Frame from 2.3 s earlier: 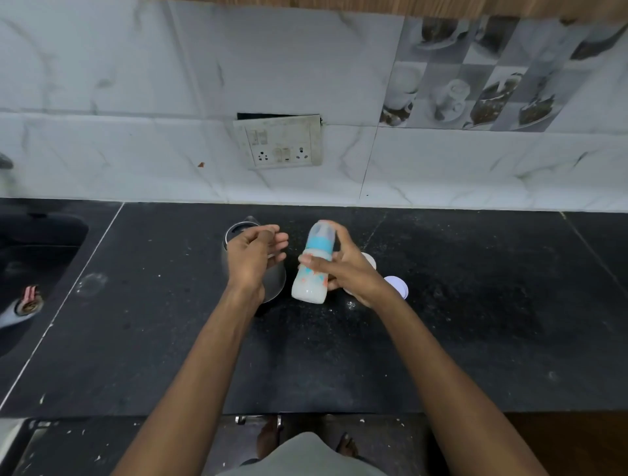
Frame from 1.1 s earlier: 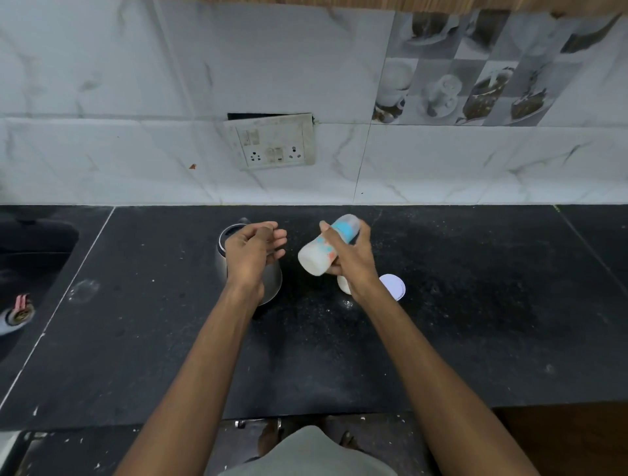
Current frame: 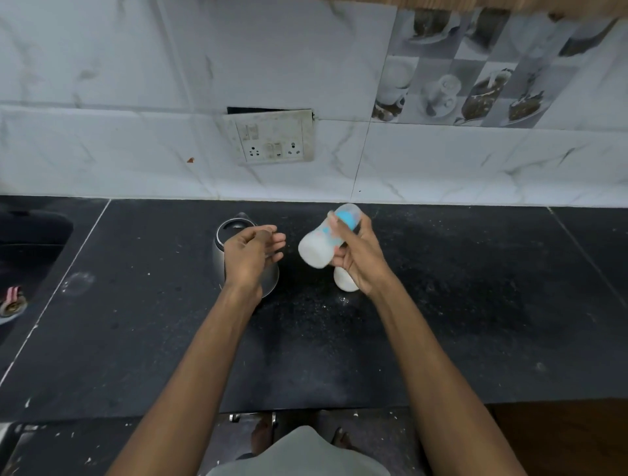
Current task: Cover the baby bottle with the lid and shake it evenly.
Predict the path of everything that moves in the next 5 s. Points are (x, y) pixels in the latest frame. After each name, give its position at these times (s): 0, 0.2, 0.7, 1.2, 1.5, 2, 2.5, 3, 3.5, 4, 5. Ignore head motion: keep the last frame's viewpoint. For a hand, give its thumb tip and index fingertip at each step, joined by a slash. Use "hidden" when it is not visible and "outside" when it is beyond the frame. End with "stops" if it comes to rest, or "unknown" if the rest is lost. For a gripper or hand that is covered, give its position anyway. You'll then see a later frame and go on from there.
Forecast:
baby bottle with blue collar and clear cap: (329, 237) (315, 254) (334, 243) (323, 267) (330, 257) (325, 261) (329, 252) (329, 244) (314, 256) (344, 240) (327, 250)
right hand: (327, 224)/(338, 215) (310, 244)/(322, 221) (328, 228)/(346, 222) (314, 253)/(330, 237) (325, 241)/(343, 229) (319, 249)/(334, 230) (324, 237)/(342, 221) (322, 231)/(342, 221) (308, 244)/(321, 226) (353, 222)/(337, 233) (327, 234)/(342, 222)

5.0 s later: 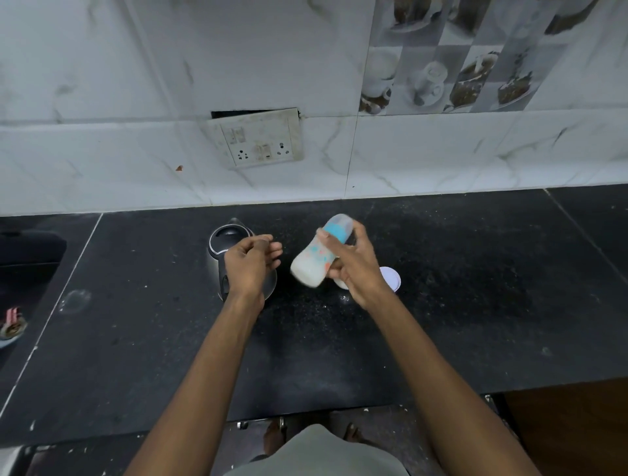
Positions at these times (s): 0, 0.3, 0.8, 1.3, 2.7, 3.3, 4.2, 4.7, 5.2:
baby bottle with blue collar and clear cap: (321, 251) (316, 257) (314, 269) (322, 258) (330, 254) (350, 240) (324, 261) (321, 272) (319, 264)
right hand: (320, 235)/(335, 221) (313, 241)/(329, 223) (308, 255)/(320, 235) (315, 250)/(329, 226) (327, 246)/(341, 219) (355, 228)/(343, 236) (322, 260)/(333, 221) (316, 267)/(329, 232) (315, 253)/(327, 231)

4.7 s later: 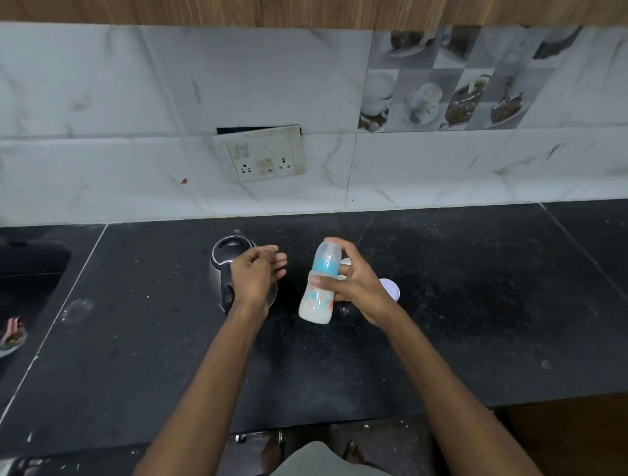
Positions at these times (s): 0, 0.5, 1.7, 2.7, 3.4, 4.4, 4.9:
baby bottle with blue collar and clear cap: (321, 283) (319, 275) (324, 265) (315, 270) (322, 260) (330, 251) (346, 253)
right hand: (316, 277)/(329, 244) (316, 264)/(327, 242) (320, 254)/(329, 237) (311, 257)/(320, 234) (321, 249)/(333, 225) (335, 241)/(341, 230) (347, 247)/(326, 256)

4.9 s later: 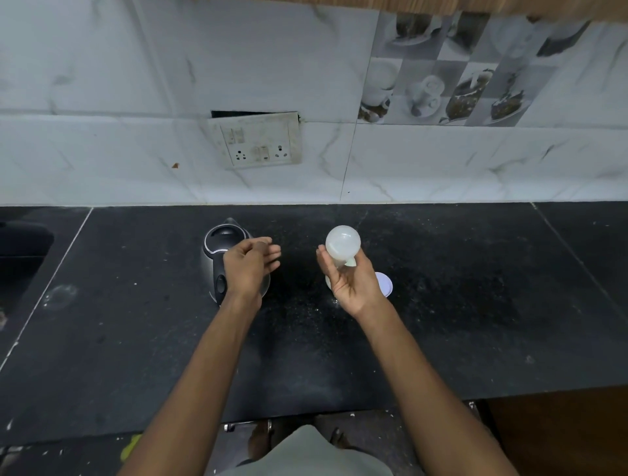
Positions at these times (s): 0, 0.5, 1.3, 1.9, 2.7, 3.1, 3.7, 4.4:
baby bottle with blue collar and clear cap: (342, 245) (370, 250) (353, 243) (348, 240) (322, 249) (321, 253) stops
left hand: (263, 246)/(272, 244) (268, 247)/(276, 244) (359, 268)/(343, 230) (325, 270)/(320, 229) (270, 241)/(278, 228) (269, 247)/(279, 235) stops
right hand: (344, 239)/(322, 248) (368, 235)/(347, 235) (346, 232)/(333, 230) (353, 226)/(361, 209) (321, 240)/(339, 213) (316, 248)/(331, 212) (322, 253)/(338, 216) (321, 251)/(335, 214)

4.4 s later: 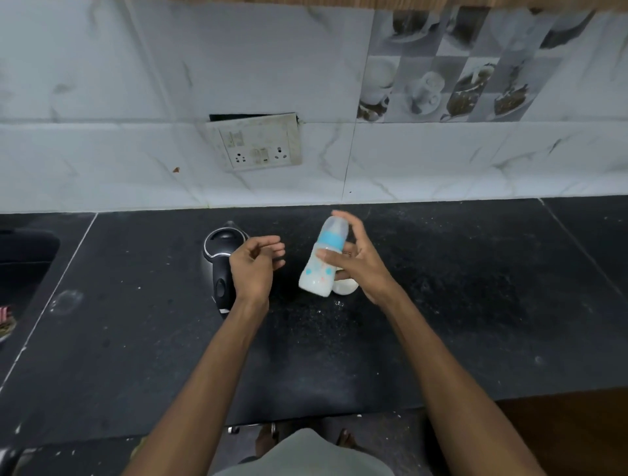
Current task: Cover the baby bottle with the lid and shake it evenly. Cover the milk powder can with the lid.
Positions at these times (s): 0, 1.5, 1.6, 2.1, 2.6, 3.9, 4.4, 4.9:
baby bottle with blue collar and clear cap: (324, 256) (323, 256) (324, 249) (315, 234) (305, 247) (297, 275) stops
left hand: (266, 252)/(277, 242) (304, 251)/(313, 251) (306, 250)/(313, 247) (318, 270)/(311, 236) (306, 281)/(297, 253) (281, 311)/(284, 301) (284, 307)/(288, 298) (303, 304)/(306, 296)
right hand: (319, 253)/(333, 216) (329, 239)/(334, 232) (327, 235)/(340, 218) (317, 260)/(317, 234) (300, 266)/(313, 241) (294, 289)/(306, 268) (294, 289)/(303, 269) (312, 300)/(313, 272)

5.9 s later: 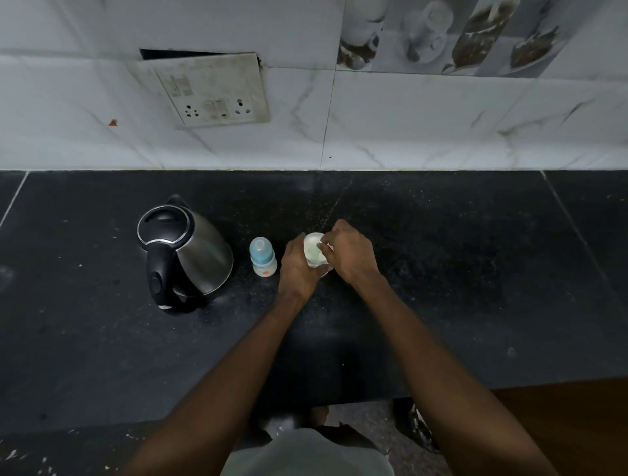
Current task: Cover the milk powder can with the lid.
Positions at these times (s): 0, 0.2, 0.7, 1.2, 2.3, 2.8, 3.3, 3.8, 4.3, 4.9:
round lavender lid: hidden hidden (356, 268) (357, 261) (313, 249) (313, 246) (313, 245) (314, 249) stops
right hand: (321, 242)/(326, 240) (318, 242)/(324, 239) (343, 275)/(364, 250) (350, 279)/(368, 242) (312, 264)/(302, 234) (300, 255)/(310, 227) (304, 259)/(309, 219) (306, 236)/(330, 234) (314, 261)/(309, 235) (321, 257)/(297, 232)

